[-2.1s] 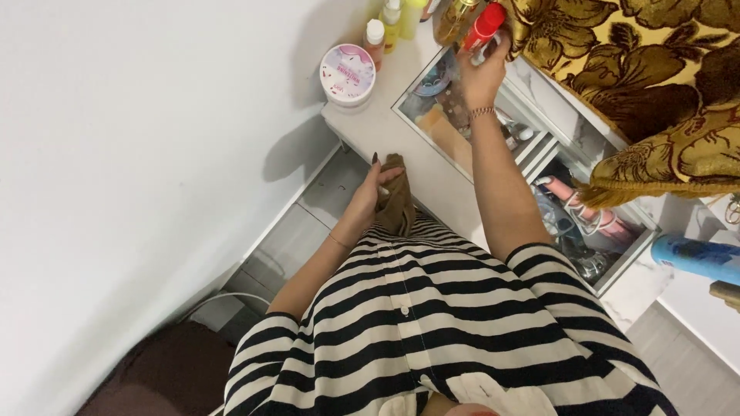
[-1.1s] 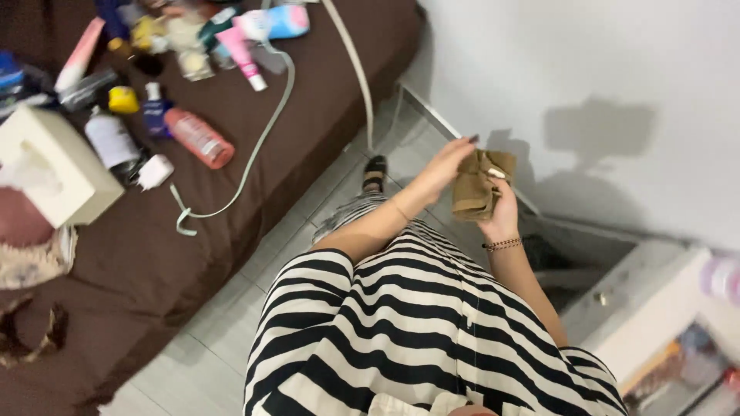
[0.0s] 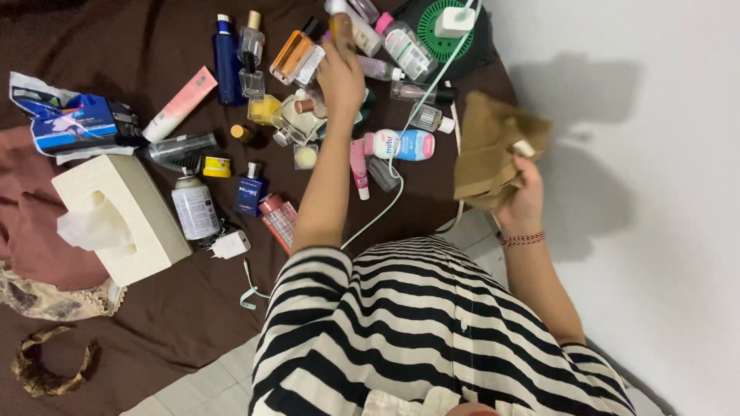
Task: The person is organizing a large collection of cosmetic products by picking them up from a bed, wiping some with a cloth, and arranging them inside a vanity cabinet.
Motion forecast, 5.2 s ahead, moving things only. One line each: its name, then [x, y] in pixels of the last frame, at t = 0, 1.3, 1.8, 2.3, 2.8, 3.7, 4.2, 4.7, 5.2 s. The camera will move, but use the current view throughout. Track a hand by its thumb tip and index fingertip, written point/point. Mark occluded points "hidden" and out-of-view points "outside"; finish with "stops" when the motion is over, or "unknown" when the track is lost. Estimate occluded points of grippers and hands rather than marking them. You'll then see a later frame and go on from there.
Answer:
brown cloth: [495, 150] [625, 349] outside outside outside outside outside outside [546, 349]
amber bottle with white cap: [341, 32] [572, 291] [640, 394] outside outside outside outside hidden hidden
left hand: [348, 52]/[324, 37] [564, 284]/[573, 267] [633, 403]/[630, 380] outside outside outside outside outside/[662, 396] [571, 382]/[577, 355]
right hand: [512, 158]/[512, 144] [578, 355]/[622, 351] outside outside outside outside outside outside [599, 369]/[572, 354]

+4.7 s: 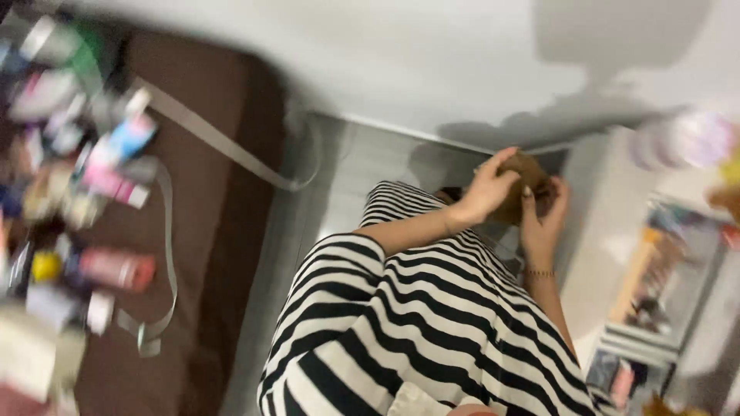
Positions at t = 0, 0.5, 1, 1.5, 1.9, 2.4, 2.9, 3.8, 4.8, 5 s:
brown cloth: [523, 185] [336, 206] [207, 196] [162, 176] [125, 150] [92, 178] [16, 191] [28, 132] [422, 223] [516, 266]
round pink perfume bottle: hidden hidden hidden hidden outside outside outside outside [382, 216] [459, 274]
left hand: [520, 176]/[516, 153] [378, 214]/[374, 188] [184, 185]/[168, 171] [94, 145]/[80, 163] [63, 170]/[26, 159] [39, 197]/[49, 173] [17, 182]/[28, 164] [36, 177]/[22, 145] [376, 182]/[395, 185] [453, 230]/[472, 245]
right hand: [530, 190]/[555, 178] [356, 182]/[344, 190] [207, 179]/[204, 177] [165, 162]/[164, 163] [125, 143]/[125, 133] [97, 178]/[77, 154] [38, 217]/[22, 201] [26, 145]/[35, 124] [405, 247]/[443, 209] [501, 258]/[565, 273]

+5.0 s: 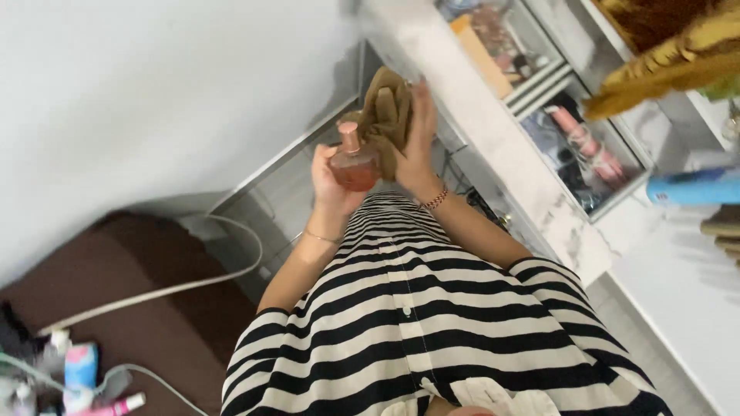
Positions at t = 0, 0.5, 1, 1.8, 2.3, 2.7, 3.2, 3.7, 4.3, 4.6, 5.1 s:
brown cloth: [386, 116] [450, 86] [444, 77] [434, 82] [419, 75] [332, 99] [255, 199] [132, 285] [79, 312] outside [104, 372]
round pink perfume bottle: [354, 162] [438, 96] [497, 1] outside outside stops
square clear perfume bottle: outside outside outside outside outside outside outside outside outside outside [57, 401]
left hand: [330, 146]/[350, 139] [426, 81]/[433, 93] [426, 5]/[436, 36] [415, 18]/[425, 41] [400, 26]/[407, 43] [351, 105]/[316, 82] [256, 233]/[236, 221] outside outside outside [45, 408]/[46, 390]
right hand: [375, 123]/[411, 80] [429, 115]/[442, 85] [483, 19]/[496, 15] [505, 6]/outside [454, 22]/[481, 9] [371, 98]/[360, 101] [252, 188]/[244, 190] [119, 269]/[112, 243] [63, 359]/[25, 329] outside [81, 407]/[33, 405]

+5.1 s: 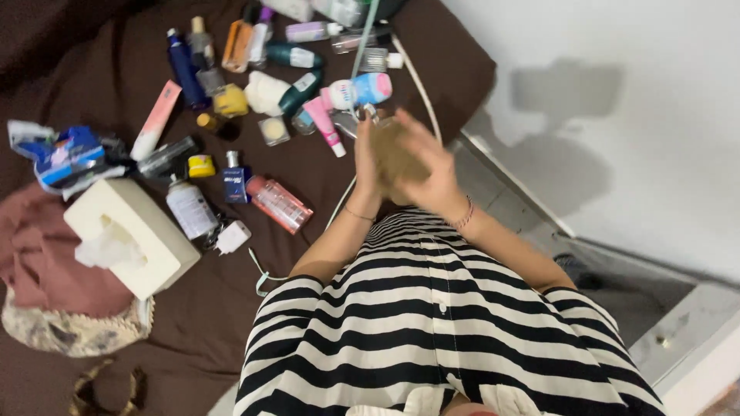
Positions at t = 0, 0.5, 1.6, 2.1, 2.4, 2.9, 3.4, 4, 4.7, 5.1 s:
brown cloth: [399, 156] [560, 226] outside outside outside outside stops
square clear perfume bottle: [369, 119] [554, 209] outside outside outside outside outside outside outside outside
left hand: [370, 116]/[378, 105] [561, 192]/[567, 181] outside outside outside outside outside outside [735, 414]/outside outside
right hand: [394, 168]/[403, 131] [556, 245]/[631, 205] outside outside outside outside outside outside outside outside

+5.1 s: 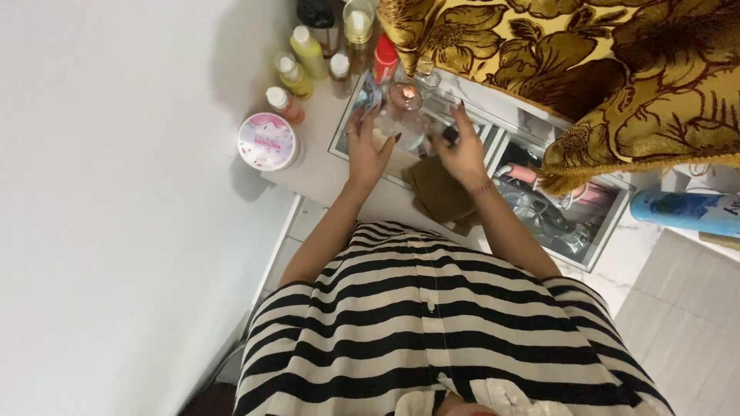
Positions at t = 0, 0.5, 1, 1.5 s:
brown cloth: [442, 194] [446, 180] [321, 270] outside
left hand: [393, 135]/[374, 105] [331, 219]/[311, 207] [320, 343]/[311, 325] outside
right hand: [432, 139]/[451, 103] [435, 206]/[434, 173] [351, 260]/[338, 249] outside

